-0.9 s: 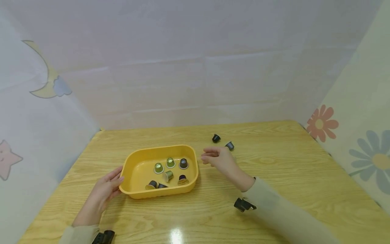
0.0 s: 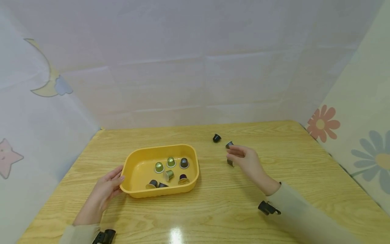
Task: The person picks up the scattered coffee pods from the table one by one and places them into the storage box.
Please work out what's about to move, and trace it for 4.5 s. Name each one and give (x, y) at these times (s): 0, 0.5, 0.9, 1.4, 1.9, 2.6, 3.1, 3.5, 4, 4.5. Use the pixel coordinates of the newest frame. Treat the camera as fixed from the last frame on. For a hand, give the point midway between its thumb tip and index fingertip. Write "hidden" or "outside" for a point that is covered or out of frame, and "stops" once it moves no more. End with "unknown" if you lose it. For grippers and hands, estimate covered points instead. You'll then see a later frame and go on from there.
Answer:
blue-gray coffee pod: (230, 162) (230, 162) (230, 162) (230, 160) (231, 160) (230, 154) (224, 149) (215, 148) (202, 147) (189, 149)
right hand: (232, 151) (240, 154) (239, 156) (236, 159) (236, 160) (235, 153) (229, 148) (220, 147) (207, 146) (196, 148)

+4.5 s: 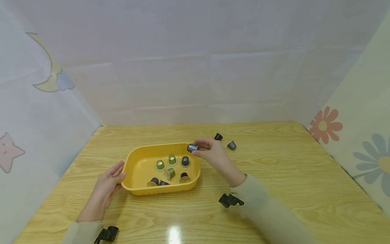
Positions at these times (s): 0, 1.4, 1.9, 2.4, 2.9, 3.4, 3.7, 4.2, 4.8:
blue-gray coffee pod: (192, 148) (157, 156) (148, 163) stops
right hand: (198, 147) (160, 156) (152, 162) (153, 163) (175, 153) (202, 145) (215, 142) (229, 140) (235, 140)

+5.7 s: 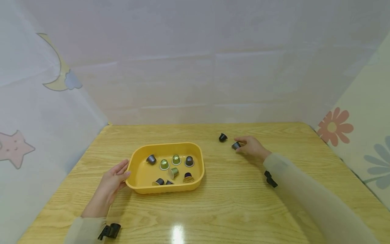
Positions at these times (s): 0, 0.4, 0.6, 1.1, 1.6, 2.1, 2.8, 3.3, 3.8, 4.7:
blue-gray coffee pod: (236, 146) (237, 145) (236, 144) (233, 141) (228, 140) (216, 140) (194, 144) (175, 151) (161, 155) (146, 177)
right hand: (239, 145) (239, 145) (239, 144) (237, 140) (233, 139) (221, 139) (198, 144) (178, 151) (163, 156) (155, 164)

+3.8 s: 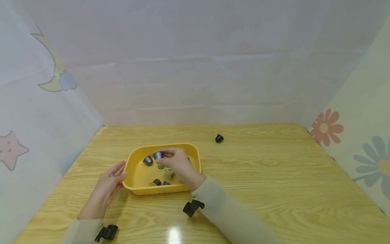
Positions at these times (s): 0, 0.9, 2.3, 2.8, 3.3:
blue-gray coffee pod: (158, 155) (143, 177) (138, 185) stops
right hand: (160, 157) (152, 164) (219, 134) (228, 133) unknown

